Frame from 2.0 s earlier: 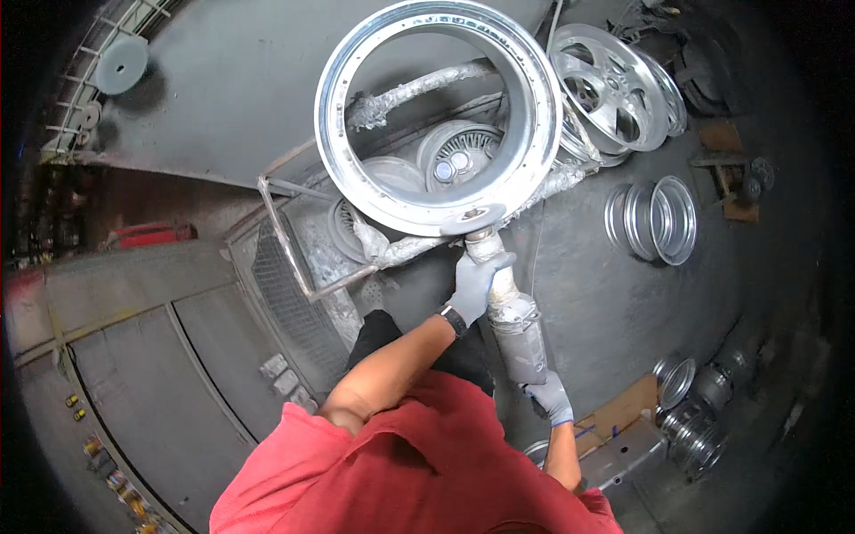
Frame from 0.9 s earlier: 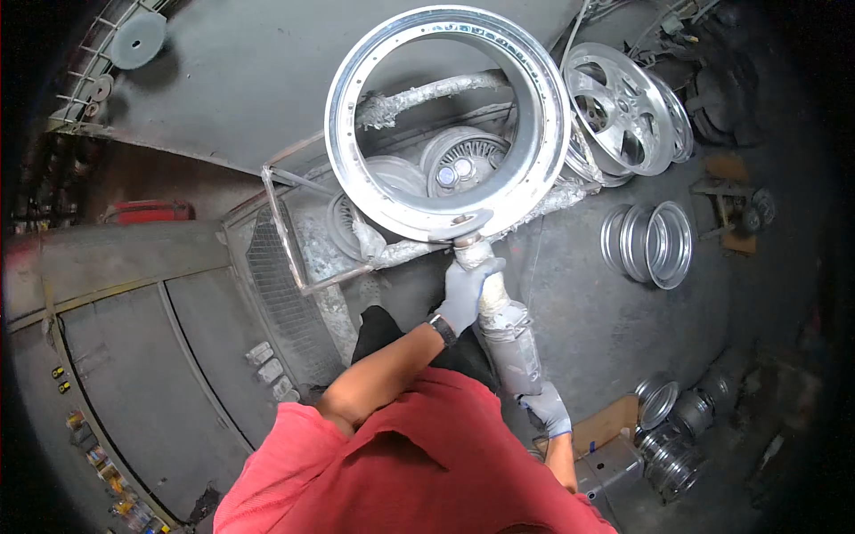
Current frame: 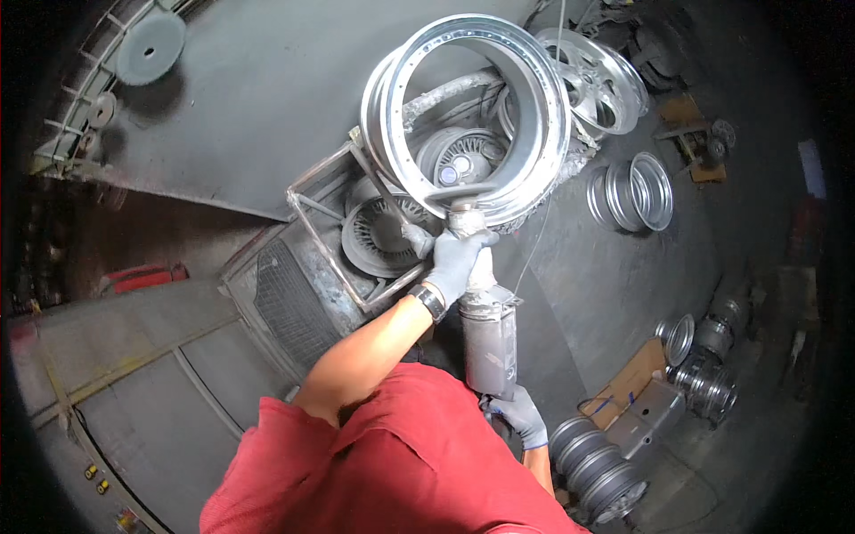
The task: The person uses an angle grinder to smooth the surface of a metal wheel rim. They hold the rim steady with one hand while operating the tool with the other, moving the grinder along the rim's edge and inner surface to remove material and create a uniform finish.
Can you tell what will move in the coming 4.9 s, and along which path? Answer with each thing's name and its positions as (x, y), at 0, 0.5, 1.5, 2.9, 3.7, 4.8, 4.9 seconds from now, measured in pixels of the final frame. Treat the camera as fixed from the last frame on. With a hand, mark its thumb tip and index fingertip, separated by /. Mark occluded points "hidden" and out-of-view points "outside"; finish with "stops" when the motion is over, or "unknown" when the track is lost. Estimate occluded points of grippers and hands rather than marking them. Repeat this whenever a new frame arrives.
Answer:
large grey grinder with disc: (486, 308) (521, 313) (480, 316) (564, 280) (621, 178) (616, 210) (625, 185)
left hand: (493, 234)/(485, 225) (517, 239)/(511, 238) (489, 229)/(489, 231) (538, 215)/(534, 217) (576, 143)/(573, 142) (571, 165)/(567, 166) (579, 146)/(574, 147)
right hand: (491, 403)/(487, 401) (535, 416)/(533, 410) (474, 442)/(483, 427) (614, 356)/(610, 342) (685, 220)/(675, 207) (683, 263)/(675, 258) (695, 235)/(687, 229)

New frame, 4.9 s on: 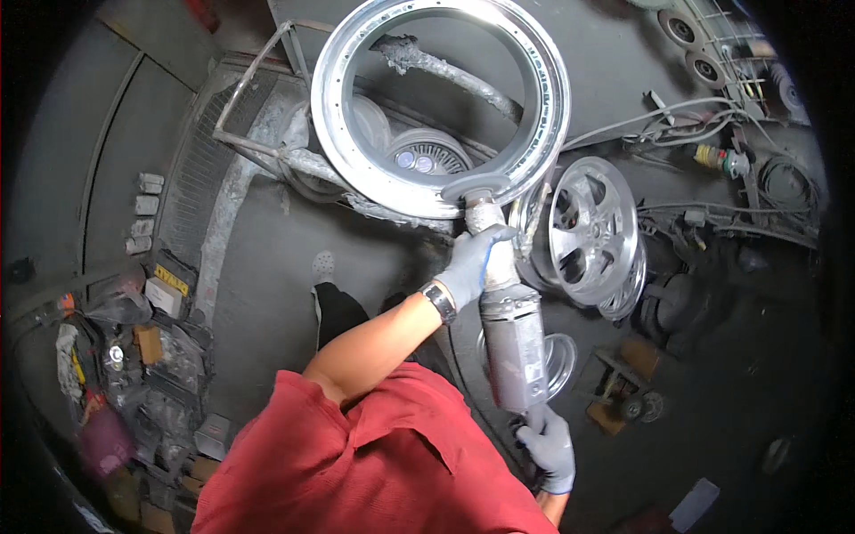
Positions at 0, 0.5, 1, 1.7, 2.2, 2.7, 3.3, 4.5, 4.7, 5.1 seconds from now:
large grey grinder with disc: (510, 310) (547, 292) (607, 254) (472, 311) (489, 314) (527, 294) (433, 295) (527, 297) (510, 298) (478, 298)
left hand: (511, 229)/(507, 230) (528, 209)/(526, 213) (573, 171)/(579, 178) (474, 232)/(474, 233) (487, 238)/(482, 230) (529, 235)/(520, 224) (439, 236)/(430, 221) (521, 239)/(509, 226) (504, 241)/(494, 227) (466, 236)/(458, 221)
right hand: (524, 429)/(525, 417) (589, 412)/(596, 401) (653, 381)/(654, 355) (482, 436)/(486, 422) (506, 414)/(506, 404) (539, 376)/(539, 368) (447, 380)/(447, 369) (540, 369)/(536, 357) (530, 373)/(526, 361) (500, 377)/(495, 366)

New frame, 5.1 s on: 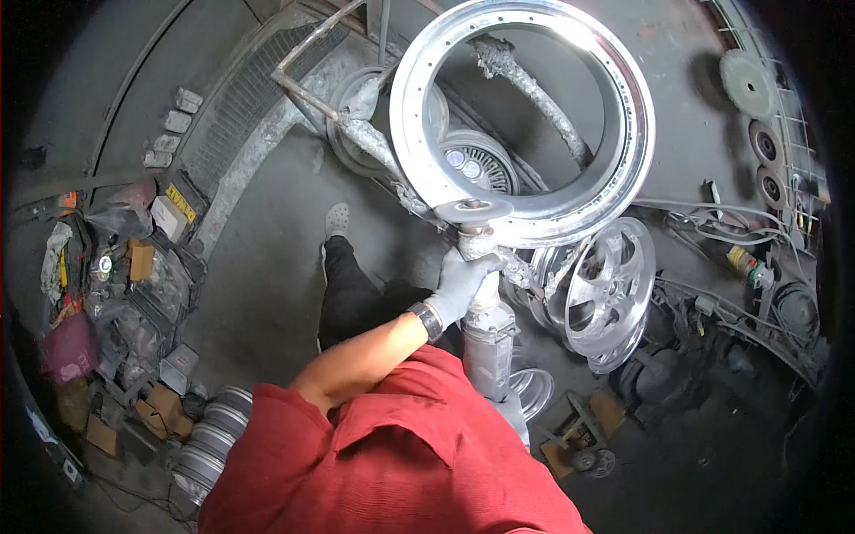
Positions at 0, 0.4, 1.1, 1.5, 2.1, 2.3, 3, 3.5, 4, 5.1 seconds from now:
large grey grinder with disc: (488, 322) (499, 331) (480, 324) (507, 340) (473, 319) (494, 335) (429, 321) (400, 281) (399, 285) (373, 293)
polished spokeless wheel rim: (522, 121) (522, 121) (522, 121) (522, 121) (522, 121) (522, 121) (522, 121) (522, 121) (520, 120) (547, 148)
left hand: (499, 261)/(494, 242) (516, 276)/(511, 257) (496, 263)/(493, 248) (525, 279)/(522, 263) (489, 259)/(485, 244) (516, 279)/(514, 264) (466, 260)/(464, 246) (423, 214)/(431, 205) (373, 224)/(380, 215) (414, 238)/(415, 233)
right hand: (483, 401)/(481, 388) (492, 407)/(490, 394) (471, 407)/(469, 398) (493, 413)/(493, 401) (471, 401)/(471, 389) (479, 412)/(481, 399) (393, 396)/(398, 387) (395, 379)/(398, 361) (620, 146)/(629, 159) (380, 354)/(370, 334)

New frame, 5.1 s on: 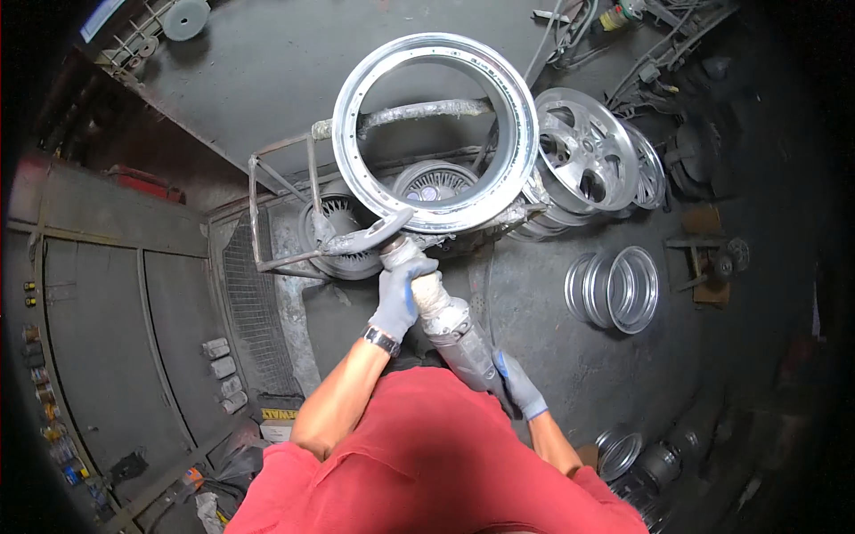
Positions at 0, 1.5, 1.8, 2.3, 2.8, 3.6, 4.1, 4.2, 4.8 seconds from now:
large grey grinder with disc: (448, 322) (502, 305) (449, 315) (517, 300) (598, 213) (508, 303) (481, 315) (499, 312) (562, 272)
left hand: (429, 265)/(428, 262) (491, 237)/(496, 241) (454, 247)/(451, 248) (502, 241)/(501, 243) (550, 167)/(558, 167) (494, 241)/(494, 243) (470, 250)/(461, 248) (486, 251)/(479, 249) (540, 222)/(536, 218)
right hand: (495, 354)/(478, 351) (527, 385)/(541, 360) (473, 393)/(472, 372) (560, 364)/(559, 344) (656, 261)/(653, 232) (546, 371)/(548, 351) (519, 373)/(506, 366) (541, 365)/(529, 359) (602, 308)/(598, 294)

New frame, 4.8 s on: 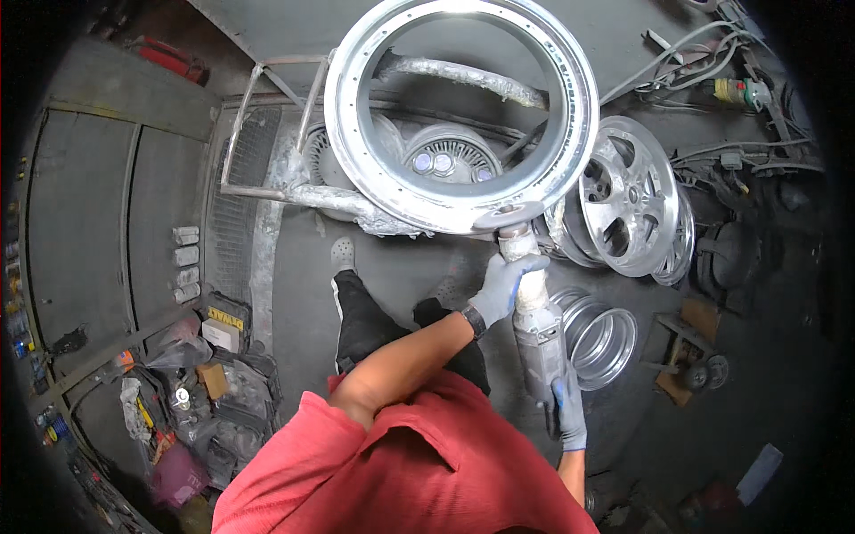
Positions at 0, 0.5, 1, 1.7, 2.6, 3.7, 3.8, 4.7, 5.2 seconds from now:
large grey grinder with disc: (537, 322) (432, 331) (410, 306) (519, 325) (421, 311) (426, 329) (419, 327) (466, 340) (423, 336)
left hand: (541, 260)/(539, 252) (454, 269)/(455, 260) (427, 239)/(427, 227) (515, 261)/(514, 251) (434, 242)/(434, 228) (449, 263)/(448, 252) (444, 259)/(443, 248) (483, 271)/(484, 266) (458, 271)/(459, 268)
right hand: (557, 379)/(562, 357) (439, 394)/(444, 375) (424, 372)/(432, 353) (545, 381)/(550, 360) (440, 373)/(443, 354) (437, 393)/(439, 374) (429, 390)/(431, 372) (473, 407)/(480, 392) (417, 406)/(422, 395)

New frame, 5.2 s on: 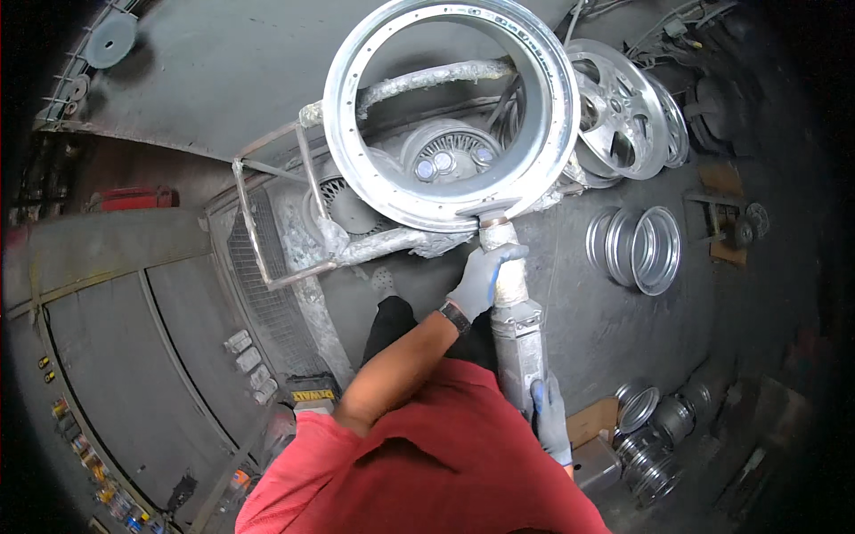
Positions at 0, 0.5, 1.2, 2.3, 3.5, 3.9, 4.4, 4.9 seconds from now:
large grey grinder with disc: (516, 320) (442, 310) (558, 298) (434, 296) (431, 371) (467, 352) (560, 294) (604, 256)
left hand: (518, 251)/(517, 248) (442, 237)/(442, 234) (543, 234)/(541, 232) (370, 268)/(376, 255) (371, 355)/(364, 338) (429, 290)/(427, 287) (535, 215)/(538, 219) (567, 186)/(575, 185)
right hand: (540, 382)/(536, 371) (466, 373)/(465, 355) (588, 345)/(584, 331) (550, 188)/(554, 178) (489, 354)/(487, 319) (515, 404)/(518, 363) (598, 372)/(609, 329) (643, 343)/(661, 294)

